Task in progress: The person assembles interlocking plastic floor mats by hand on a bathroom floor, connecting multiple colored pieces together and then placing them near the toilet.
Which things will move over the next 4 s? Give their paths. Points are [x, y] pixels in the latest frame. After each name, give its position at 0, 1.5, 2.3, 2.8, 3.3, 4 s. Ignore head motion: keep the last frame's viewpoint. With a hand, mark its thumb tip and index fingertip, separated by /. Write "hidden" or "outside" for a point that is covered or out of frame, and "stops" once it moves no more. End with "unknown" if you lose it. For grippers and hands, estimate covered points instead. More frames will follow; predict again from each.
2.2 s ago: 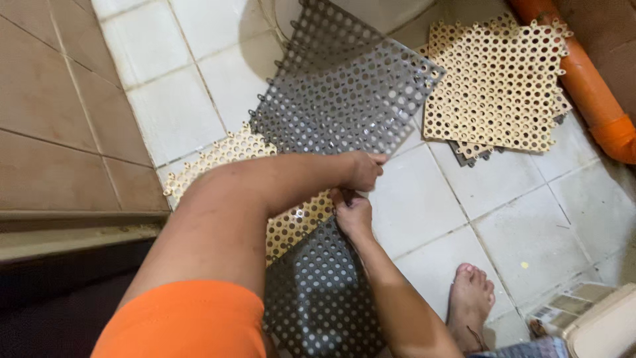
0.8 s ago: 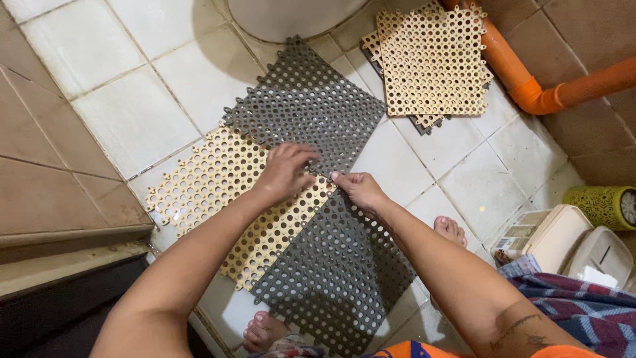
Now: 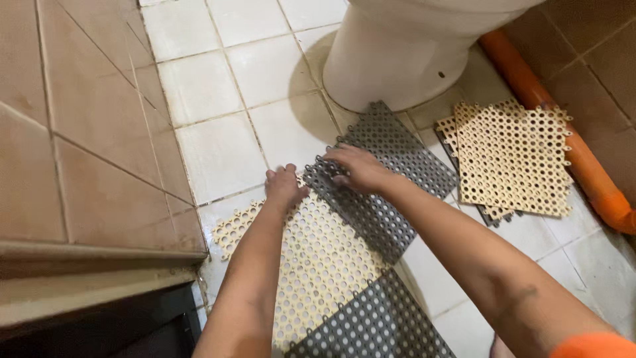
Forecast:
gray perforated plastic mat: [383, 179] [401, 179] [398, 196] [400, 195] [405, 196] [432, 198]
cream perforated plastic mat: [298, 259] [314, 232] [304, 242] [305, 243] [305, 243] [311, 236]
left hand: [304, 190]/[291, 170] [332, 179]/[332, 173] [333, 178]/[334, 173] [336, 178]/[336, 175] [336, 180]/[336, 174] [338, 175]/[338, 170]
right hand: [336, 183]/[324, 157] [345, 173]/[345, 157] [345, 175]/[350, 169] [350, 176]/[348, 168] [350, 178]/[351, 167] [381, 176]/[390, 181]

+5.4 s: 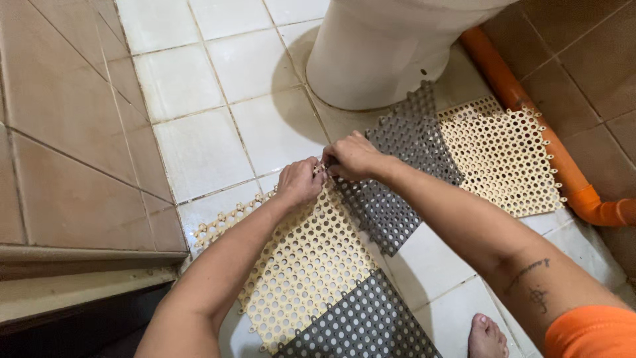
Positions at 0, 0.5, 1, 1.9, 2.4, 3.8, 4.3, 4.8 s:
gray perforated plastic mat: [399, 174] [391, 176] [390, 181] [385, 176] [395, 162] [382, 185] [376, 185] [373, 185]
left hand: [323, 174]/[318, 172] [322, 178]/[320, 171] [328, 176]/[312, 167] [321, 183]/[310, 185] [327, 186]/[317, 187] [299, 175]/[293, 162] [292, 192]/[307, 171] [296, 192]/[302, 180]
right hand: [332, 172]/[329, 165] [332, 178]/[324, 163] [335, 184]/[333, 179] [331, 181]/[333, 178] [336, 185]/[336, 180] [311, 160]/[304, 142] [394, 242]/[413, 237] [381, 246]/[383, 250]

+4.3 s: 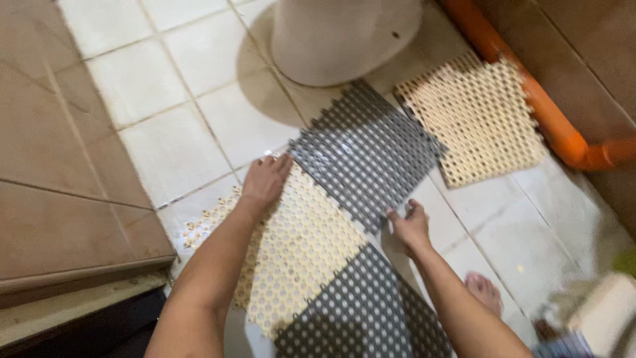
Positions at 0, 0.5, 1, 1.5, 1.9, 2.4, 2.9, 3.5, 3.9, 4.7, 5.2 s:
gray perforated plastic mat: [366, 154] [361, 156] [373, 170] [367, 166] [369, 162] [365, 165] [365, 163] [364, 161] [365, 160] [371, 160] [363, 157]
left hand: [276, 177]/[289, 153] [281, 175]/[286, 162] [287, 178]/[290, 167] [283, 181]/[290, 167] [284, 179]/[291, 164] [284, 176]/[287, 167] [284, 178]/[287, 166] [283, 178]/[287, 168] [283, 177]/[288, 165] [336, 210]/[335, 209] [344, 246]/[360, 233]
right hand: [391, 210]/[410, 202] [378, 217]/[381, 221] [372, 244]/[383, 241] [374, 239]/[389, 241] [374, 235]/[393, 232] [367, 240]/[394, 234] [368, 242]/[367, 234] [367, 241]/[368, 235] [366, 240]/[366, 235] [366, 244]/[368, 236] [365, 236]/[369, 233]

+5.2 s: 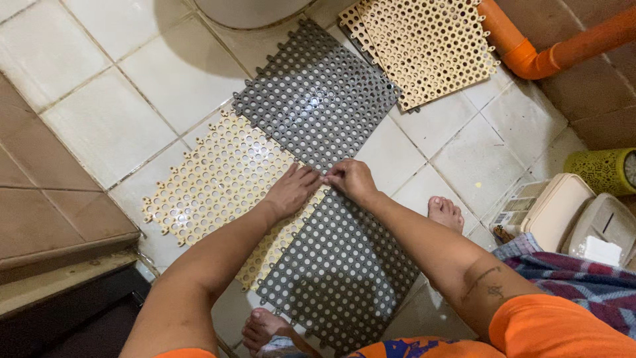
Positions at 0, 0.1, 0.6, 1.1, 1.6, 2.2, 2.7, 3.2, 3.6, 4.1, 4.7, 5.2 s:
gray perforated plastic mat: [316, 97] [316, 94] [319, 94] [318, 91] [315, 90] [310, 86] [317, 93] [317, 92] stops
left hand: [306, 191]/[321, 177] [309, 194]/[321, 176] [294, 170]/[293, 170] [305, 171]/[304, 173] [301, 170]/[298, 172] [307, 168]/[302, 172] [289, 159]/[288, 161] [289, 157]/[289, 160] [275, 140]/[274, 147] [269, 135]/[269, 140] [254, 117]/[252, 117] [251, 114]/[247, 115]
right hand: [325, 180]/[329, 176] [325, 179]/[330, 176] [321, 156]/[321, 154] [312, 163]/[311, 157] [310, 169]/[308, 164] [309, 165]/[306, 159] [296, 155]/[294, 150] [297, 153]/[298, 149] [284, 139]/[281, 135] [281, 134]/[277, 129] [258, 117]/[255, 110] [257, 116]/[255, 114]

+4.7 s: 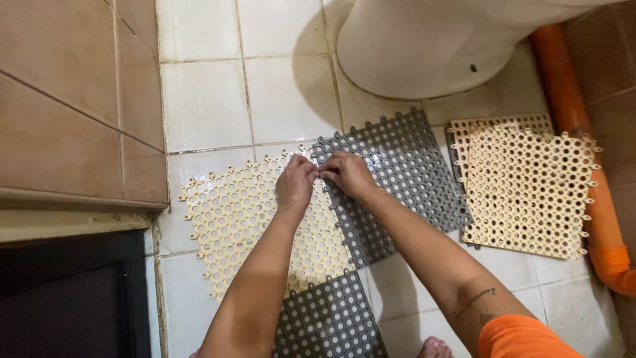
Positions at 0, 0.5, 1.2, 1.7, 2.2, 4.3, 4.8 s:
gray perforated plastic mat: [390, 184] [385, 171] [392, 175] [423, 194] [420, 191] hidden hidden
cream perforated plastic mat: [266, 229] [266, 195] [251, 211] [291, 247] [285, 215] hidden hidden
left hand: [317, 173]/[315, 171] [317, 169]/[313, 169] [311, 152]/[307, 152] [289, 211]/[266, 189] [289, 203]/[264, 172] [635, 141]/outside outside
right hand: [321, 175]/[322, 168] [320, 173]/[320, 170] [312, 152]/[315, 143] [304, 205]/[310, 167] [301, 197]/[317, 156] outside outside

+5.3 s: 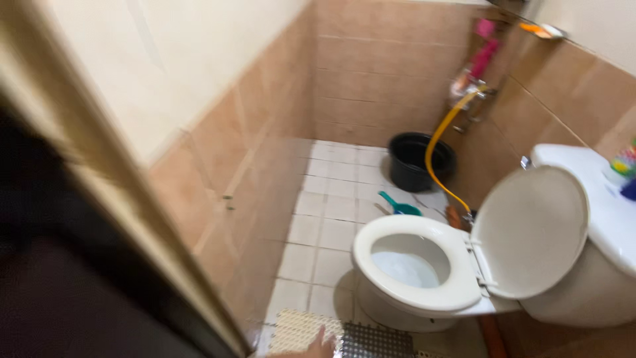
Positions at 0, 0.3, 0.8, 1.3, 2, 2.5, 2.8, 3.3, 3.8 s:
dark brown door: [70, 268] [70, 268] outside outside outside outside outside outside outside
left hand: [327, 353]/[332, 338] [288, 342]/[293, 327] outside outside outside outside outside outside outside
right hand: [347, 339]/[351, 322] outside outside [99, 334]/[111, 328] [20, 251]/[17, 268] outside unknown

